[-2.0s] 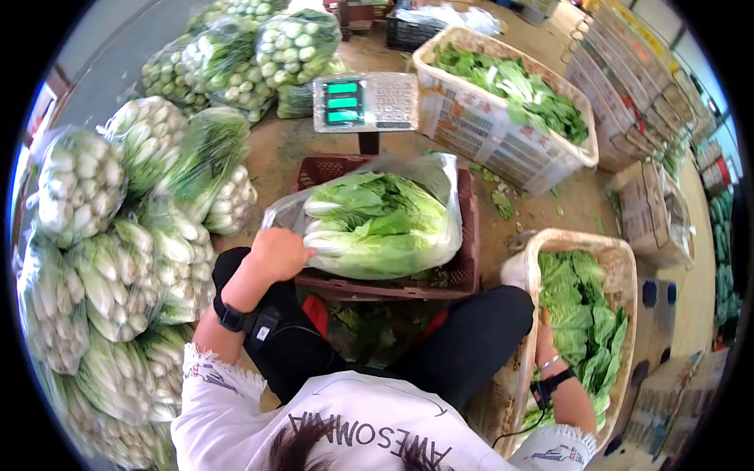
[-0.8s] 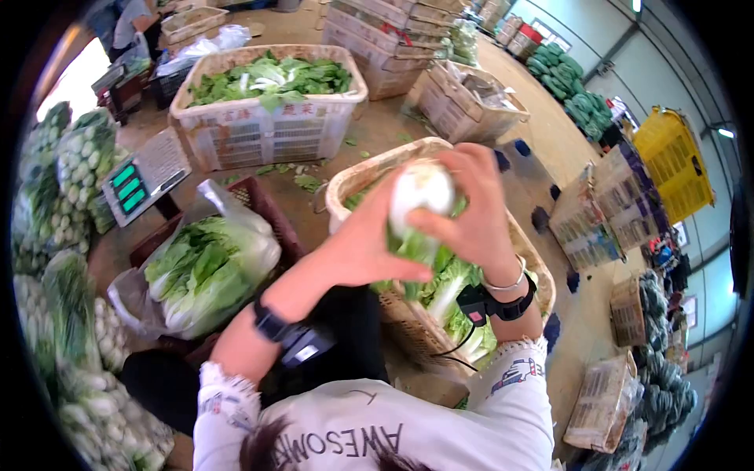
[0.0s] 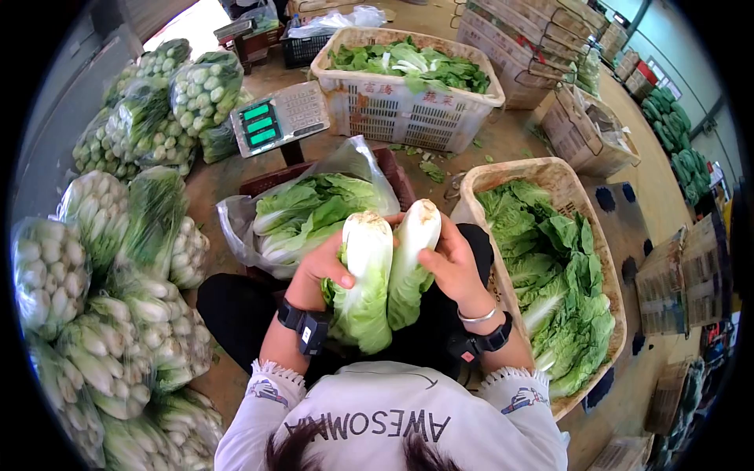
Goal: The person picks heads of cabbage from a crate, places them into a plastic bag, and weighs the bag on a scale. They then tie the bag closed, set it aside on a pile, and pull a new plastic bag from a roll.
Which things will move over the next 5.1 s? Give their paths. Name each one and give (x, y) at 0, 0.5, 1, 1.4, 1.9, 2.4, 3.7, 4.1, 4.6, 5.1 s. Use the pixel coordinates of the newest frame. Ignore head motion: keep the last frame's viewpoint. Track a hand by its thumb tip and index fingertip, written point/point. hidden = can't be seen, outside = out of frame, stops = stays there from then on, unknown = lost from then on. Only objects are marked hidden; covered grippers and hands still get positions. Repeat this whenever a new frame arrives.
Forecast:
pair of cabbage heads: (379, 277) (365, 297) (376, 307) (426, 274) (448, 247) (430, 246) (412, 275) (381, 285) (378, 278) (346, 305)
broad-leafed cabbage head: hidden hidden hidden hidden hidden hidden hidden (587, 254) (526, 265) (431, 287)
long cabbage head: hidden hidden hidden hidden (551, 245) (603, 248) (576, 321) stops
left hand: (351, 284)/(395, 231) (352, 283)/(373, 246) (349, 299)/(375, 275) (399, 248)/(423, 238) (433, 222)/(442, 222) (414, 218)/(429, 216) (386, 243)/(411, 230) (352, 256)/(384, 237) (324, 242)/(367, 221) (306, 259)/(348, 248)
right hand: (418, 250)/(417, 208) (405, 229)/(412, 211) (407, 246)/(417, 243) (516, 94)/(529, 81) (561, 222)/(574, 227) (618, 236)/(621, 217) (589, 246)/(596, 231) (581, 251)/(590, 229) (572, 237)/(547, 227) (451, 253)/(421, 251)

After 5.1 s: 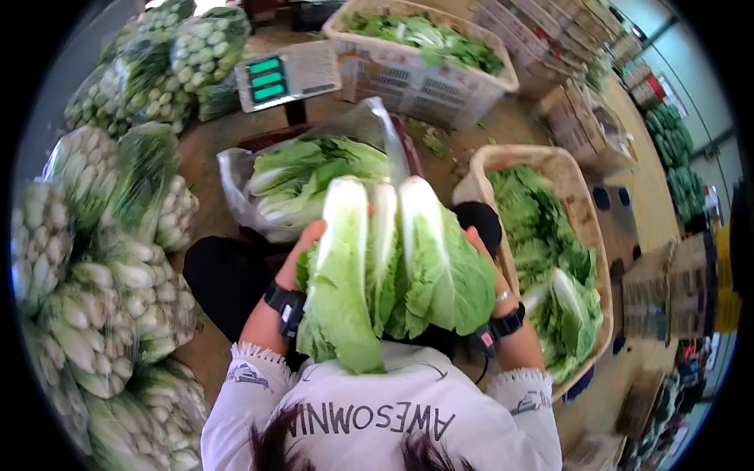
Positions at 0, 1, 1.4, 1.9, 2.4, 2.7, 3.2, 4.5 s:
pair of cabbage heads: (351, 271) (323, 255) (333, 264) (328, 266) (341, 265) (349, 256) (383, 254) (374, 248)
broad-leafed cabbage head: (438, 257) (440, 248) (404, 262) (392, 259) (404, 258) (426, 268) (457, 260) (451, 262)
left hand: (310, 218)/(355, 209) (300, 225)/(332, 200) (307, 216)/(343, 202) (301, 217)/(338, 206) (318, 211)/(346, 211) (348, 207)/(367, 212) (404, 202)/(407, 205) (390, 200)/(403, 208)
right hand: (462, 222)/(430, 218) (474, 216)/(442, 209) (432, 212)/(392, 220) (403, 228)/(380, 232) (407, 233)/(385, 234) (448, 238)/(417, 224) (482, 242)/(455, 225) (476, 239)/(449, 224)

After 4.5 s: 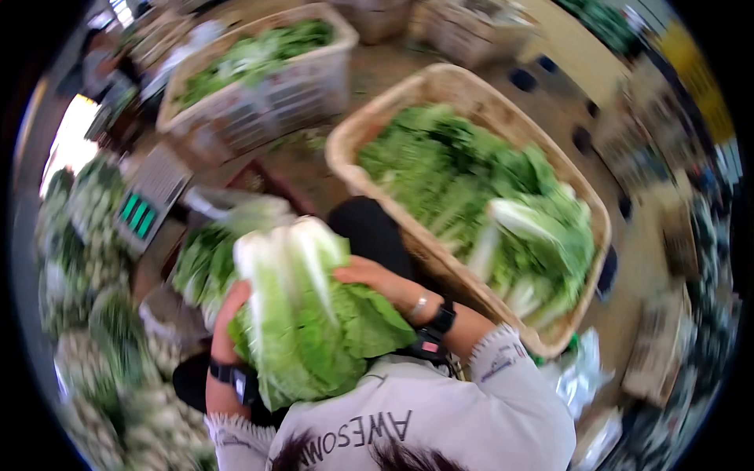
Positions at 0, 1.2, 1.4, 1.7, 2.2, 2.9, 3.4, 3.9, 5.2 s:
clear plastic bag of cabbage: (214, 259) (214, 259) (214, 259) (222, 274) (227, 278) (238, 278) (238, 273) (238, 264) (234, 269)
pair of cabbage heads: (273, 318) (400, 155) stops
broad-leafed cabbage head: (336, 300) (441, 169) (444, 177) stops
left hand: (243, 283)/(267, 275) (283, 154)/(286, 127) (106, 272)/(94, 260) (159, 316)/(159, 320) (174, 269)/(177, 269) (193, 279)/(189, 277) (194, 279)/(192, 278) (203, 279)/(205, 270) (172, 257)/(182, 273)
right hand: (337, 271)/(312, 264) (449, 175)/(462, 149) (379, 190)/(375, 153) (209, 214)/(210, 212) (174, 271)/(162, 254) (188, 278)/(191, 261) (195, 268)/(195, 254) (184, 270)/(188, 260) (198, 242)/(190, 249)

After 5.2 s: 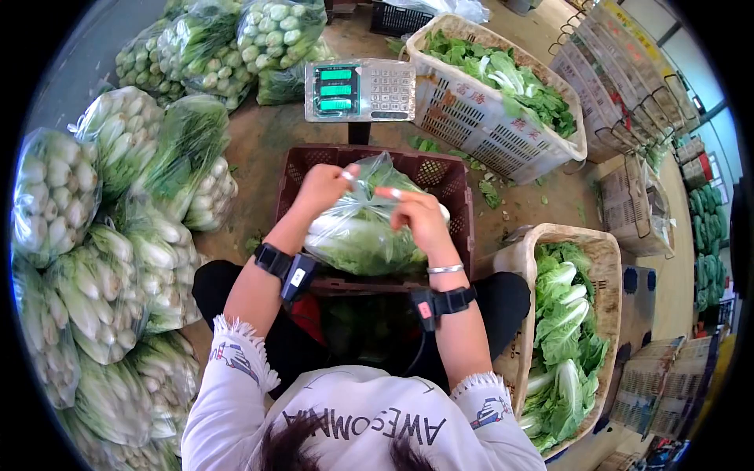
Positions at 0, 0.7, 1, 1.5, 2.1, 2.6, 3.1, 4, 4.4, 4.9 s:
clear plastic bag of cabbage: (371, 224) (363, 231) (362, 227) (371, 223) (379, 220) (372, 227) (377, 227) outside outside outside
left hand: (355, 170)/(341, 188) (372, 193)/(357, 197) (347, 191)/(338, 189) (319, 196)/(319, 194) (343, 167)/(341, 165) (384, 209)/(384, 208) (402, 195)/(398, 186) outside outside outside
right hand: (405, 195)/(391, 192) (366, 199)/(357, 182) (382, 193)/(379, 199) (409, 202)/(407, 209) (388, 246)/(391, 246) (395, 197)/(402, 208) (435, 159)/(420, 171) (380, 288)/(359, 256) (393, 189)/(391, 179) (402, 205)/(409, 195)

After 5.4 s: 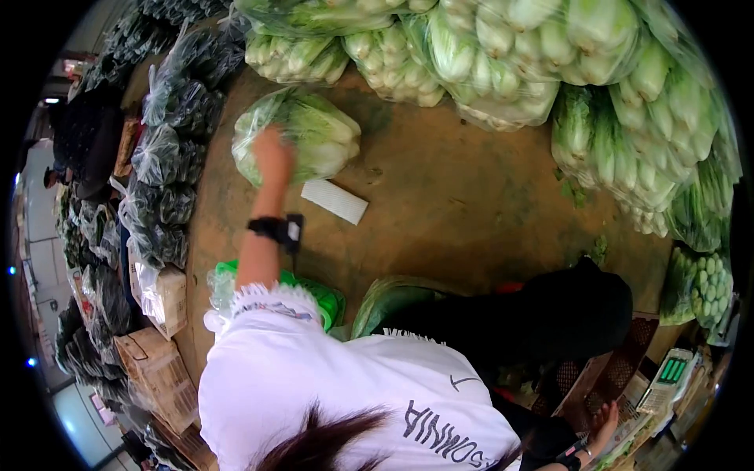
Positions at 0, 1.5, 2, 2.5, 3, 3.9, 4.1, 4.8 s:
white paper slip: (335, 200) hidden outside hidden hidden hidden hidden hidden
empty clear plastic bag: hidden hidden hidden hidden (300, 383) (307, 392) (325, 468) outside

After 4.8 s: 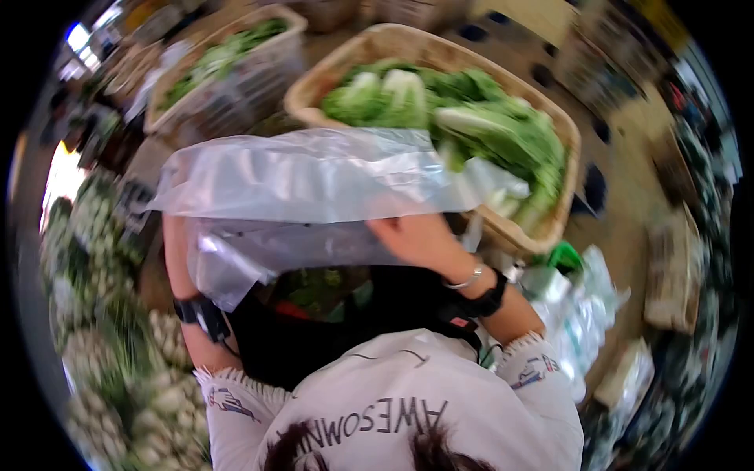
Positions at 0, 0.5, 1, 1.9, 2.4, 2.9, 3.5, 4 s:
empty clear plastic bag: (312, 194) (243, 232) (167, 202) (191, 191) (203, 194) (194, 207) (171, 201) (170, 217)
left hand: (186, 189)/(196, 180) (175, 222)/(187, 223) (206, 217)/(200, 217) (224, 213)/(217, 212) (195, 192)/(196, 189) (166, 200)/(169, 199) (133, 246)/(134, 235) (147, 203)/(144, 225)
right hand: (373, 217)/(377, 206) (312, 173)/(310, 159) (192, 195)/(196, 185) (201, 155)/(211, 164) (206, 186)/(204, 191) (203, 185)/(210, 187) (219, 147)/(227, 141) (185, 196)/(162, 162)

